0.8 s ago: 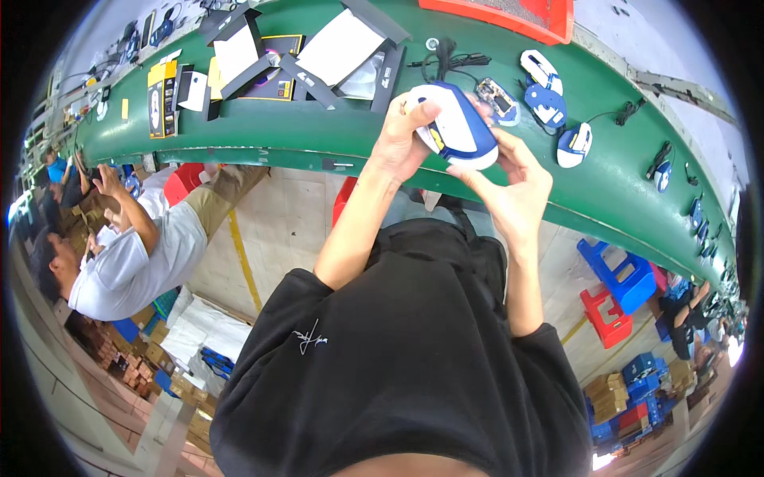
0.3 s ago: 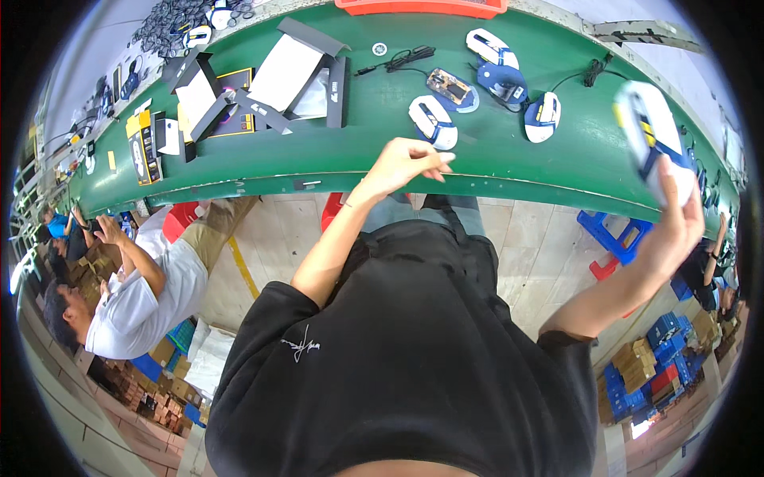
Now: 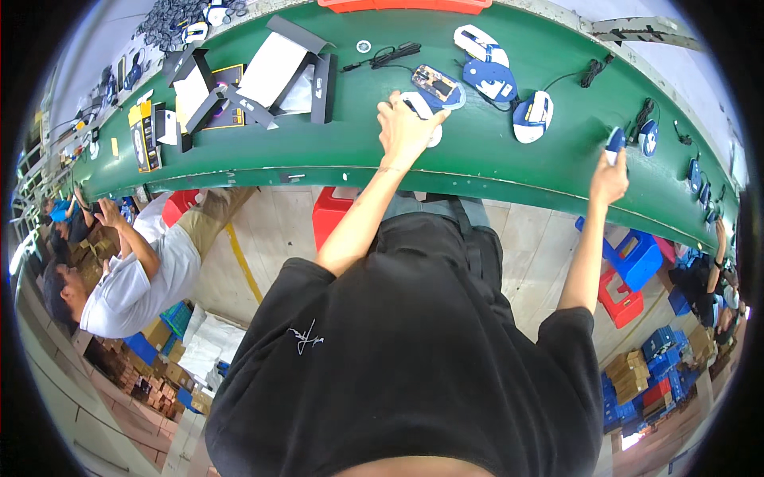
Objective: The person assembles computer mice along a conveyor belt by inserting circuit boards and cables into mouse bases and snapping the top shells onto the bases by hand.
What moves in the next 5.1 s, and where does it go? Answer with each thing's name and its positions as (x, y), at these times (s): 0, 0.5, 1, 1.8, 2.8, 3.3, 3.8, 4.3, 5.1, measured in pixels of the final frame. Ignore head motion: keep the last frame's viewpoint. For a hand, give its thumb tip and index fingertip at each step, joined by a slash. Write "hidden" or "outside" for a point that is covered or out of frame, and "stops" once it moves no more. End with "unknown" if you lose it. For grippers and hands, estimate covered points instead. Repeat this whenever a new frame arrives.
white and blue mouse top shell: (423, 117) (373, 108) (360, 111) (360, 111) (360, 111) (371, 109) (385, 106) (388, 106) hidden
blue wired mouse base with circuit board: (438, 86) (431, 87) (385, 121) (350, 124) (396, 125) (366, 116) (344, 116) (375, 109) (362, 130)
small round scroll wheel: (363, 47) (363, 47) (363, 47) hidden (403, 104) hidden hidden hidden hidden
left hand: (443, 119)/(395, 96) (398, 104)/(362, 87) (392, 93)/(406, 94) (342, 91)/(368, 99) (385, 97)/(405, 98) (369, 95)/(368, 83) (323, 88)/(356, 86) (339, 93)/(388, 80) (380, 117)/(377, 94)
right hand: (603, 150)/(621, 150) (423, 96)/(438, 69) (392, 103)/(396, 92) (379, 31)/(382, 25) (412, 108)/(417, 95) (425, 106)/(438, 87) (384, 106)/(394, 79) (365, 124)/(391, 81) (391, 101)/(389, 91)

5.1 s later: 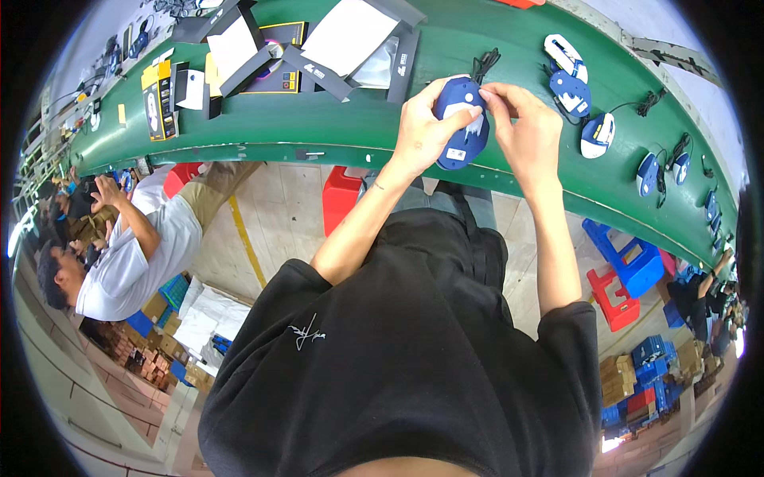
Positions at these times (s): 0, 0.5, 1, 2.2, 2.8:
blue wired mouse base with circuit board: (461, 123) (438, 113) (432, 121) (419, 104) (499, 136)
left hand: (476, 112)/(467, 85) (445, 95)/(442, 71) (440, 106)/(435, 79) (421, 86)/(422, 75) (480, 102)/(493, 105)
right hand: (490, 98)/(489, 87) (472, 89)/(474, 75) (461, 96)/(457, 84) (471, 87)/(475, 81) (510, 139)/(527, 121)

